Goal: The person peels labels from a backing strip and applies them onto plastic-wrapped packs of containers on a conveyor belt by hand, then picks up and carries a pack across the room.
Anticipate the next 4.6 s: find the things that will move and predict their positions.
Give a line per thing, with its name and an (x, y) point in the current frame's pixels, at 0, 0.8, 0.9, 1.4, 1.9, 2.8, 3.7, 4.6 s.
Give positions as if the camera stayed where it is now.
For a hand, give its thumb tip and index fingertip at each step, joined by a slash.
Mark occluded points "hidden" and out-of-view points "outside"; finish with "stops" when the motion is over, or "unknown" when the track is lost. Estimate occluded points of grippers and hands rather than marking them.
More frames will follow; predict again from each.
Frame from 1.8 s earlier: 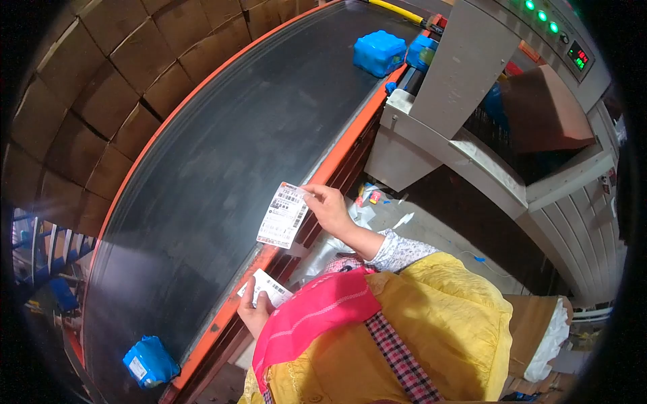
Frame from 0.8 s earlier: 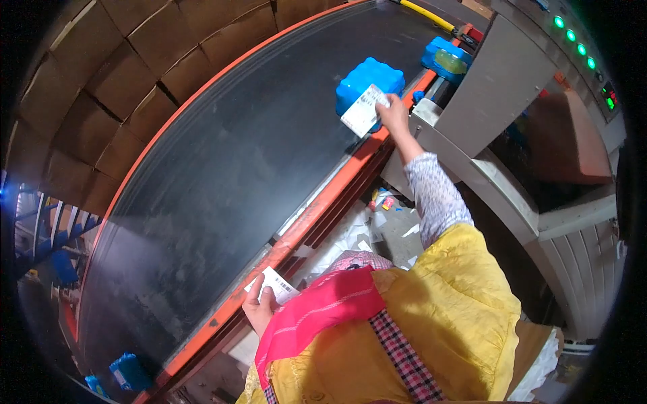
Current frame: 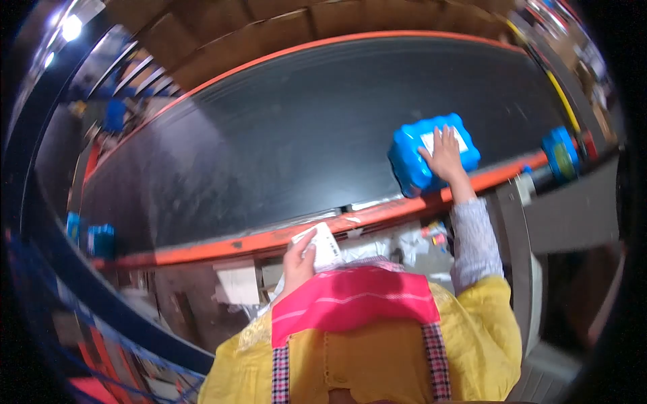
long white label backing strip: (321, 245) (296, 269) (287, 268) (218, 272) (265, 247) (302, 237) (277, 220) (263, 201)
white printed shipping label: (444, 141) (222, 236) (222, 236) (222, 236) (222, 236) (222, 236) (222, 236) hidden
white printed shipping label: hidden hidden hidden (327, 235) (359, 229) (344, 252) (412, 180) (425, 96)
left hand: (313, 247)/(314, 233) (302, 266)/(304, 265) (291, 266)/(291, 267) (195, 277)/(177, 264) (254, 243)/(245, 226) (297, 229)/(309, 221) (270, 220)/(276, 209) (255, 200)/(259, 190)
right hand: (420, 149)/(439, 128) (311, 264)/(302, 259) (308, 264)/(298, 259) (360, 228)/(359, 215) (379, 221)/(376, 208) (374, 267)/(384, 254) (429, 189)/(442, 181) (412, 96)/(438, 86)

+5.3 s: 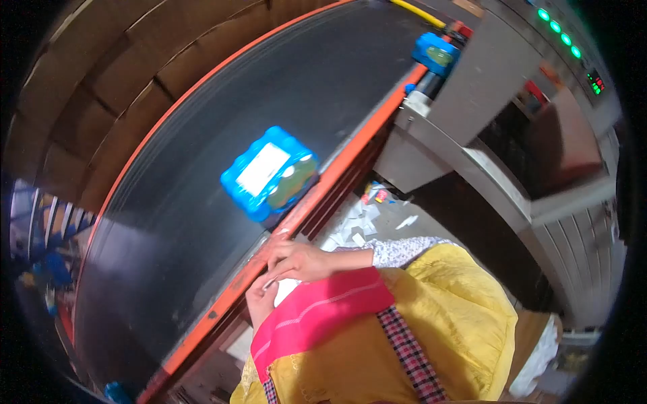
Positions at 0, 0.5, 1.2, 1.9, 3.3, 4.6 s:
long white label backing strip: (284, 289) (284, 267) (317, 246) (347, 246) (265, 284) (239, 276)
white printed shipping label: hidden hidden hidden hidden (251, 274) (228, 178)
left hand: (275, 283)/(277, 273) (270, 260)/(273, 257) (325, 236)/(320, 226) (345, 234)/(338, 225) (247, 271)/(258, 275) (230, 277)/(215, 264)
right hand: (280, 280)/(269, 273) (402, 304)/(399, 303) (416, 294)/(415, 284) (459, 289)/(455, 286) (271, 267)/(268, 261) (227, 206)/(233, 173)

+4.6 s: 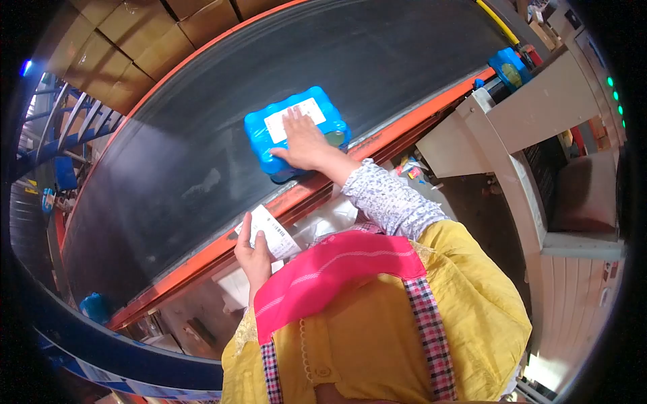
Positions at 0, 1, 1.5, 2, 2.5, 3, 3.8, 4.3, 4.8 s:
long white label backing strip: (271, 232) (282, 211) (234, 220) (312, 192) (332, 202) (343, 201) (338, 207) (315, 203) (357, 209)
white printed shipping label: (294, 119) (200, 225) (200, 225) (200, 225) (200, 225) hidden hidden hidden hidden
white printed shipping label: hidden hidden (329, 177) (378, 136) (448, 124) (471, 120) (439, 58) (372, 79) (95, 286)
left hand: (261, 232)/(246, 213) (249, 211)/(263, 208) (208, 223)/(193, 213) (302, 187)/(297, 171) (326, 200)/(328, 189) (339, 201)/(341, 191) (336, 208)/(333, 198) (304, 207)/(299, 192) (349, 200)/(332, 178)
right hand: (272, 150)/(286, 114) (337, 209)/(331, 199) (370, 178)/(366, 162) (404, 143)/(404, 130) (448, 136)/(449, 126) (460, 129)/(461, 120) (424, 64)/(434, 52) (335, 105)/(344, 76) (356, 195)/(345, 190)

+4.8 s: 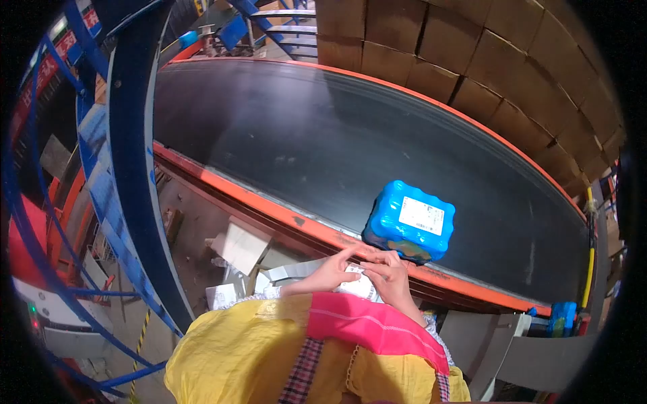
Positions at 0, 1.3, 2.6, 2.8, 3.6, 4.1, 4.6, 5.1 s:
long white label backing strip: (356, 281) (295, 231) (364, 277) (369, 277) (382, 280) (371, 280) (352, 296) (342, 328)
white printed shipping label: hidden (377, 264) (398, 257) (427, 259) (537, 263) (500, 246) (460, 240) (195, 119)
left hand: (359, 272)/(366, 252) (293, 223)/(291, 207) (362, 277)/(370, 268) (365, 278)/(373, 269) (379, 281)/(385, 272) (370, 280)/(376, 271) (352, 292)/(362, 274) (341, 328)/(321, 274)
right hand: (365, 273)/(363, 263) (405, 269)/(408, 255) (419, 271)/(426, 257) (436, 271)/(445, 259) (528, 265)/(543, 268) (468, 233)/(492, 229) (407, 243)/(435, 216) (356, 312)/(344, 299)

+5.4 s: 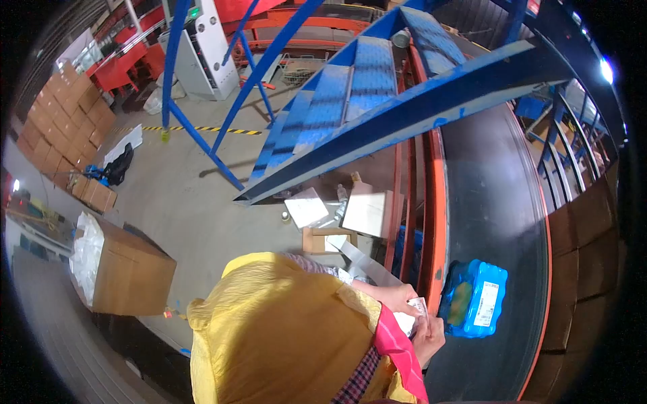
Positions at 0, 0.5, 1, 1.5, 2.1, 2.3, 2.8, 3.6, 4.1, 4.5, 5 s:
long white label backing strip: (406, 318) (410, 278) (429, 293) (429, 302) (418, 329) (417, 330) (419, 332) (425, 324) (424, 322) (400, 355) (413, 354)
white printed shipping label: (419, 306) (432, 351) (433, 367) (435, 372) outside outside outside outside (450, 395) stops
left hand: (419, 316)/(418, 317) (402, 257)/(405, 256) (438, 288)/(445, 286) (432, 299)/(439, 303) (418, 327)/(424, 330) (418, 327)/(424, 330) (420, 331)/(425, 332) (425, 324)/(431, 324) (424, 318)/(434, 322) (406, 354)/(404, 356) (421, 339)/(422, 339)
right hand: (423, 320)/(424, 313) (438, 368)/(444, 362) (426, 382)/(431, 381) (423, 385)/(426, 391) outside outside outside outside (448, 353)/(461, 361) (412, 364)/(418, 360) outside

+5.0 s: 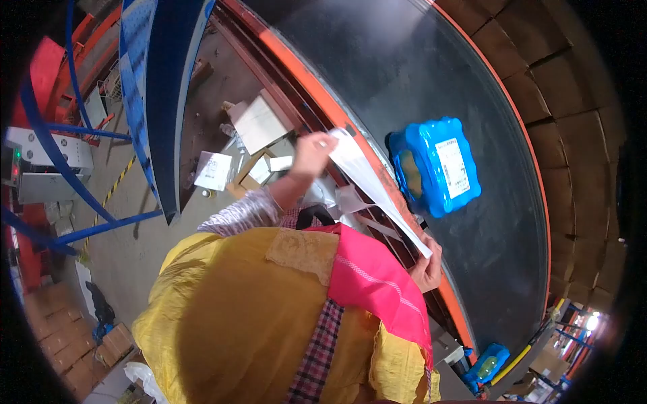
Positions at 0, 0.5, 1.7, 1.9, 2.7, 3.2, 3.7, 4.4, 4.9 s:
long white label backing strip: (349, 162) (412, 236) (436, 276) (434, 272) (434, 269) (431, 278) (421, 235) (417, 246) (420, 271)
white printed shipping label: (408, 231) (452, 271) (483, 317) (492, 322) (497, 295) (488, 267) stops
left hand: (336, 143)/(339, 143) (411, 244)/(418, 227) (436, 275)/(437, 273) (435, 272)/(436, 269) (434, 266)/(438, 262) (437, 276)/(448, 263) (425, 215)/(421, 222) (420, 242)/(425, 234) (423, 270)/(431, 267)
right hand: (426, 248)/(429, 238) (459, 286)/(469, 280) (477, 323)/(481, 327) (488, 329)/(492, 334) (483, 274)/(497, 280) (436, 278)/(440, 271) (456, 287)/(460, 283) (455, 300)/(461, 295) (452, 305)/(458, 299)

